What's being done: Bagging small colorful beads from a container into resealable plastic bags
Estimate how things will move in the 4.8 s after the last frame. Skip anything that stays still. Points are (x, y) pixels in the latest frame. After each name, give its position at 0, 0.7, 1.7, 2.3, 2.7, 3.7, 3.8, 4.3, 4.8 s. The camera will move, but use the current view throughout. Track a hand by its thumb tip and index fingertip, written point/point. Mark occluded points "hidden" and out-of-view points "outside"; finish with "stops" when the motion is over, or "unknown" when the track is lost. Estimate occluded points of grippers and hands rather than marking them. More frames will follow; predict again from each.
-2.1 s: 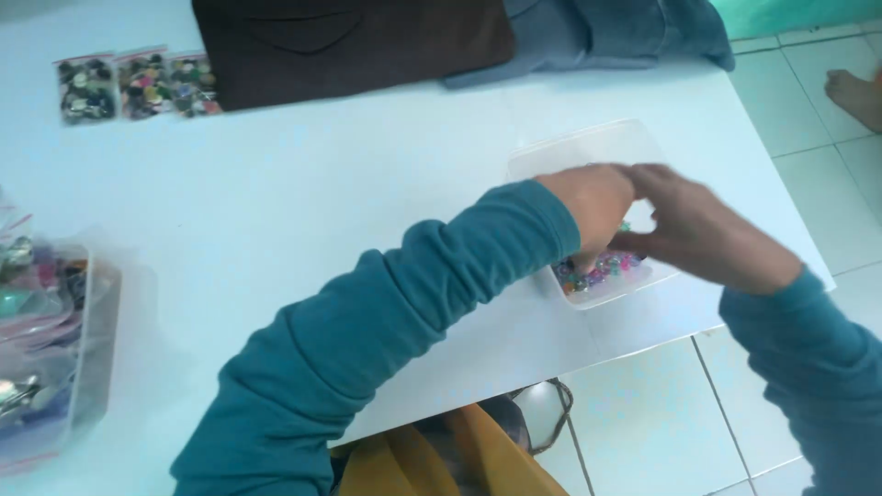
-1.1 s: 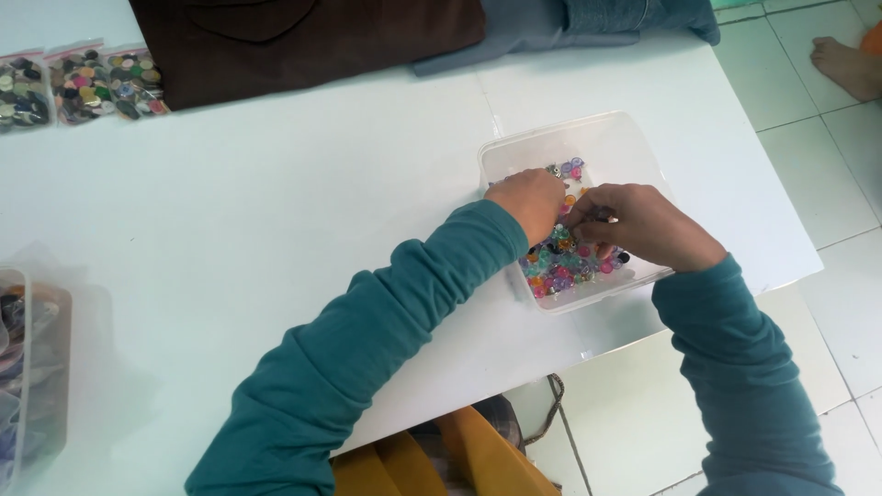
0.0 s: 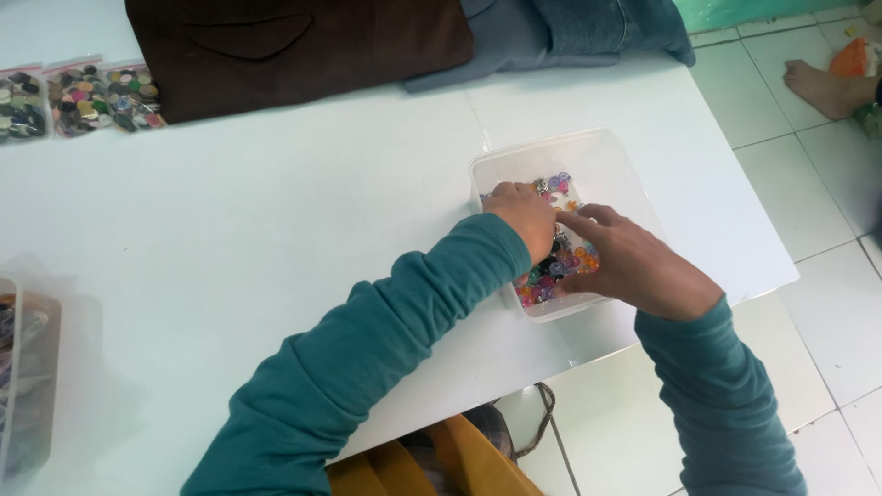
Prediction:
clear plastic tub of colorful beads: (565, 225) (565, 225) (565, 225) (565, 225) (534, 214) (217, 357) (225, 352) (220, 357) (217, 354)
left hand: (530, 253)/(522, 220) (538, 238)/(554, 241) (562, 226)/(556, 228) (539, 221)/(554, 220) (513, 212)/(508, 210) (231, 410)/(232, 407) (239, 404)/(242, 404) (195, 375)/(214, 384) (215, 390)/(224, 410)
right hand: (560, 293)/(558, 220) (598, 250)/(584, 238) (575, 229)/(569, 208) (574, 224)/(573, 200) (519, 228)/(510, 207) (237, 411)/(149, 380) (266, 417)/(157, 383) (213, 380)/(182, 377) (255, 420)/(206, 387)

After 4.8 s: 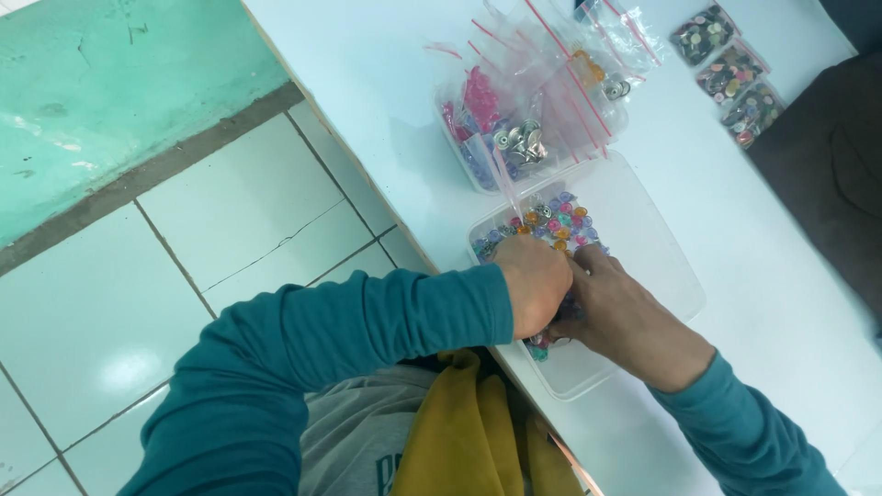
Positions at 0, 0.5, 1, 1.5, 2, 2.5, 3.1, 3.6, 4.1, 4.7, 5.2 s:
clear plastic tub of colorful beads: (586, 276) (584, 272) (647, 321) (730, 447) (745, 447) outside outside outside stops
small empty zip bag with red seal: hidden hidden outside outside outside outside outside (772, 323) (679, 107) stops
left hand: (547, 282)/(537, 298) (541, 258)/(550, 232) (619, 299)/(625, 285) (738, 431)/(733, 415) outside outside outside (654, 472)/(653, 453) (639, 439)/(658, 428) outside outside
right hand: (552, 335)/(553, 277) (572, 301)/(566, 237) (631, 338)/(646, 290) (754, 464)/(779, 435) outside outside outside (783, 355)/(798, 344) (722, 170)/(730, 143) outside outside

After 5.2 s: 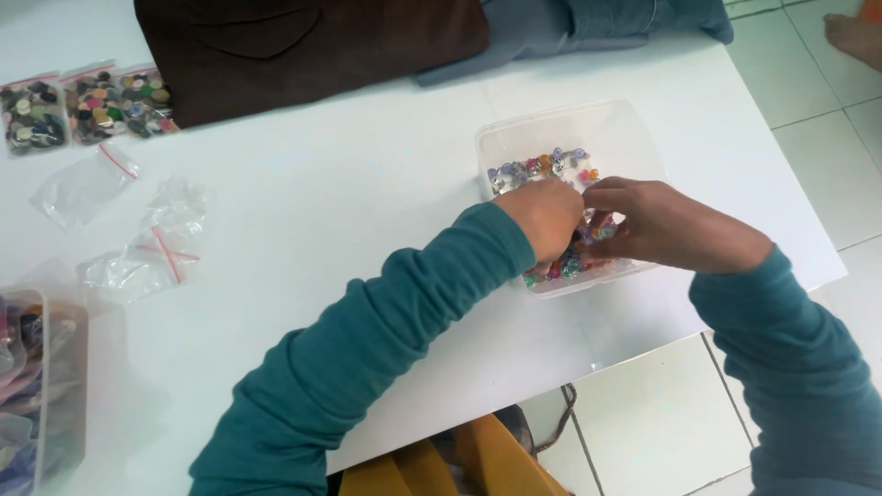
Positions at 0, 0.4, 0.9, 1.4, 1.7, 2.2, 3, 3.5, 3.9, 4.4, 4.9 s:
left hand: (531, 271)/(547, 258) (552, 221)/(550, 201) (539, 209)/(557, 211) (549, 224)/(554, 244) (559, 227)/(563, 250) (558, 213)/(560, 229) (337, 246)/(334, 259) (362, 222)/(358, 233) (554, 197)/(564, 202) (554, 189)/(558, 199) (561, 188)/(560, 196)
right hand: (585, 258)/(564, 220) (573, 235)/(569, 211) (614, 212)/(600, 206) (577, 225)/(567, 224) (594, 238)/(579, 236) (602, 233)/(583, 217) (383, 255)/(370, 244) (413, 256)/(400, 244) (601, 196)/(599, 186) (584, 206)/(580, 202) (591, 208)/(584, 203)

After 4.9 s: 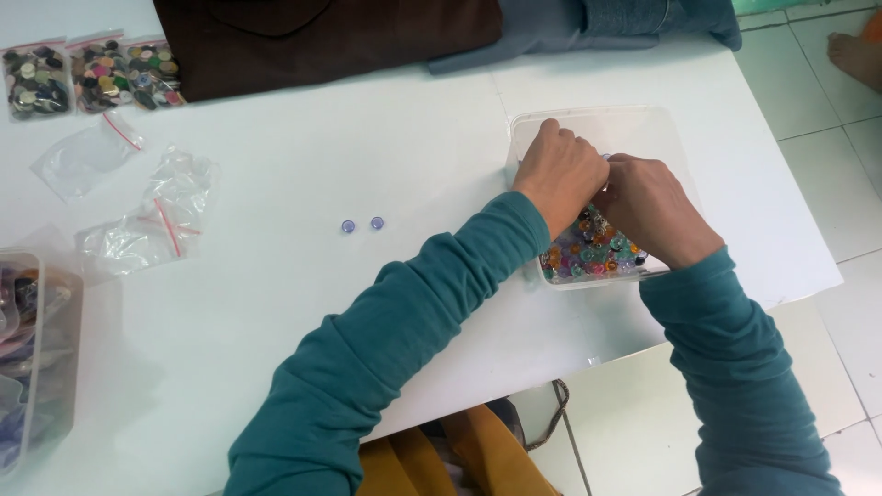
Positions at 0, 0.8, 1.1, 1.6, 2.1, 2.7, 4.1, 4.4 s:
translucent purple bead: hidden (371, 258) (367, 257) (359, 257) stops
left hand: (571, 174)/(569, 181) (364, 259)/(352, 251) (353, 261)/(344, 253) (377, 232)/(369, 230) (573, 156)/(569, 175) (556, 173)/(559, 175) (346, 291)/(347, 303) (344, 297)/(347, 307)
right hand: (600, 194)/(593, 189) (414, 260)/(400, 246) (400, 259)/(389, 244) (427, 253)/(415, 242) (600, 175)/(598, 171) (587, 188)/(587, 186) (407, 294)/(400, 279) (398, 299)/(391, 284)

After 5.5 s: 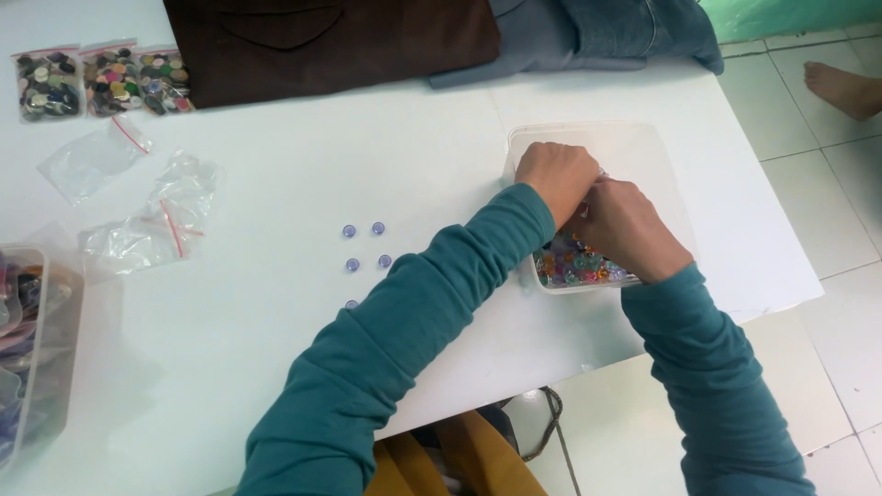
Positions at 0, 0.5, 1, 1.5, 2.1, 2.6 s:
translucent purple bead: hidden hidden hidden (408, 269) (348, 344) (355, 335)
translucent purple bead: hidden hidden (581, 208) (488, 304) (390, 331) (383, 327)
left hand: (563, 184)/(566, 189) (560, 180)/(565, 185) (533, 182)/(553, 192) (403, 268)/(396, 270) (346, 350)/(341, 338) (356, 339)/(348, 335)
right hand: (567, 215)/(577, 216) (566, 216)/(571, 211) (592, 212)/(582, 206) (496, 317)/(486, 295) (395, 338)/(397, 322) (390, 335)/(392, 324)

